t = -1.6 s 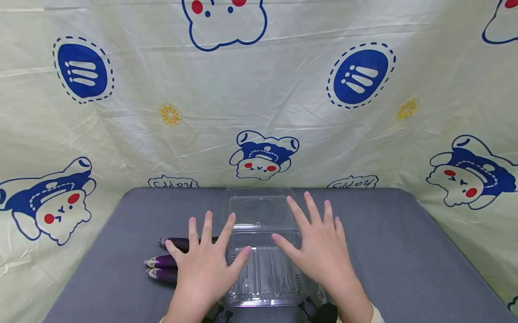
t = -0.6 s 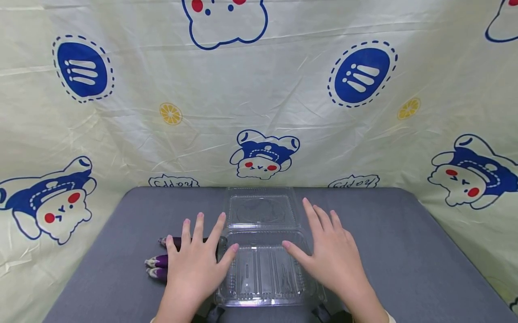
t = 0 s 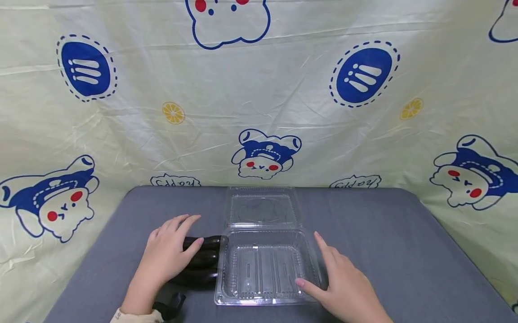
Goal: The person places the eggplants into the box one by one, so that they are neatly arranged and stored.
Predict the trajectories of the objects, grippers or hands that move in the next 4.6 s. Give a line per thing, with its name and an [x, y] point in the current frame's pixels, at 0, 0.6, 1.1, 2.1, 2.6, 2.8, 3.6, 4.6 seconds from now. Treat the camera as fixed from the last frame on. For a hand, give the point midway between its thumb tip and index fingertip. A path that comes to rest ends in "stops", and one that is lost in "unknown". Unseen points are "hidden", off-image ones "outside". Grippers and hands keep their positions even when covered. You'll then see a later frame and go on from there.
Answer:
purple eggplant: [194, 242] [194, 242] [197, 236] [191, 236] [183, 230] [184, 228] [249, 234] [265, 249]
left hand: [211, 226] [218, 229] [227, 233] [226, 235] [218, 227] [221, 224] [283, 234] [296, 252]
right hand: [313, 253] [309, 262] stops

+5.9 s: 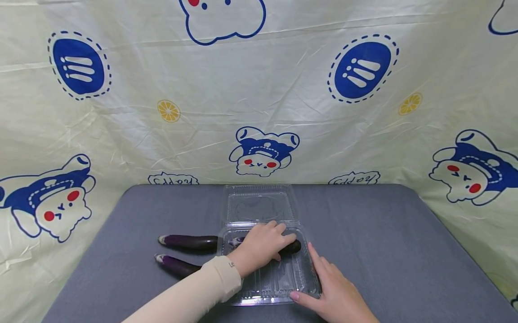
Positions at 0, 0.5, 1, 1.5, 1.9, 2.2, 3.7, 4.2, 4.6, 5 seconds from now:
purple eggplant: [190, 242] [190, 242] [190, 242] [190, 242] [190, 242] [188, 246] [176, 238] [193, 235] [223, 237] [248, 244]
left hand: [297, 247] [296, 246] [283, 233] [236, 220] [220, 231] [221, 241] [210, 232] [228, 230] [256, 232] [281, 243]

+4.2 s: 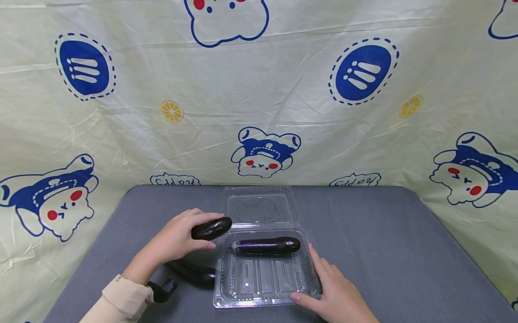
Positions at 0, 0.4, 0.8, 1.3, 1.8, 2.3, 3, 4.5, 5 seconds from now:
purple eggplant: [197, 232] [225, 234] [250, 243] [265, 250] [266, 257] [269, 261] [268, 264] stops
left hand: [230, 230] [258, 232] [282, 243] [294, 252] [297, 260] [301, 263] [299, 267] [278, 237] [238, 227]

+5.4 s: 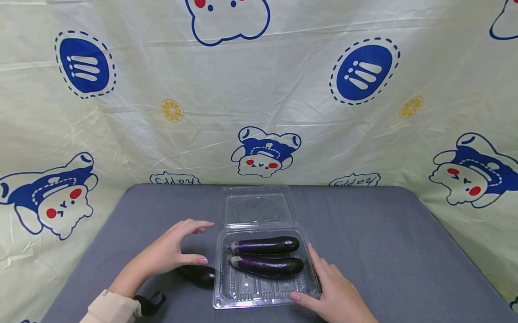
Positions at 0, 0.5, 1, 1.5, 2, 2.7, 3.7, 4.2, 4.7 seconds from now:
purple eggplant: [188, 270] [187, 268] [185, 271] [181, 275] [169, 276] [181, 249] [258, 269] [261, 281] [265, 284]
left hand: [222, 240] [213, 259] [211, 270] [207, 275] [194, 276] [207, 248] [278, 271] [285, 281] [290, 283]

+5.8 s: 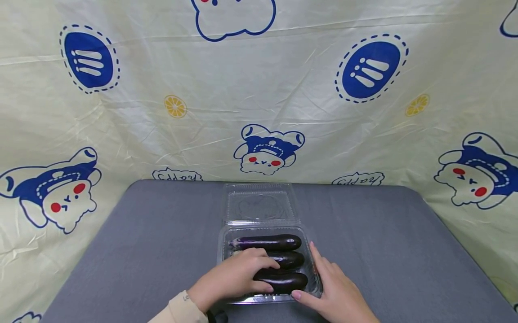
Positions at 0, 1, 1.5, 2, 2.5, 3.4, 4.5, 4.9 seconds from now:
left hand: [285, 277] [237, 223] [229, 216] [234, 214] [237, 212] [240, 198] [238, 211] [231, 230]

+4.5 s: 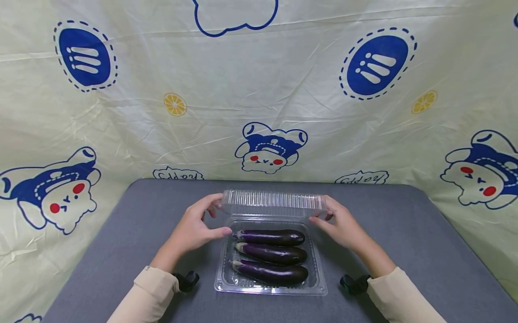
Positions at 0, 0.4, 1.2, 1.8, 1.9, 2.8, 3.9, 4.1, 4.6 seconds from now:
purple eggplant: [269, 237] [269, 237] [269, 237] [269, 232] [269, 230] [268, 225] stops
purple eggplant: [270, 254] [270, 254] [270, 254] [270, 251] [270, 247] [269, 242] stops
purple eggplant: [270, 274] [270, 274] [270, 274] [271, 268] [271, 265] [269, 259] stops
left hand: [239, 211] [232, 231] [238, 252] [239, 246] stops
right hand: [316, 210] [325, 217] [318, 239] [320, 243] [320, 241] stops

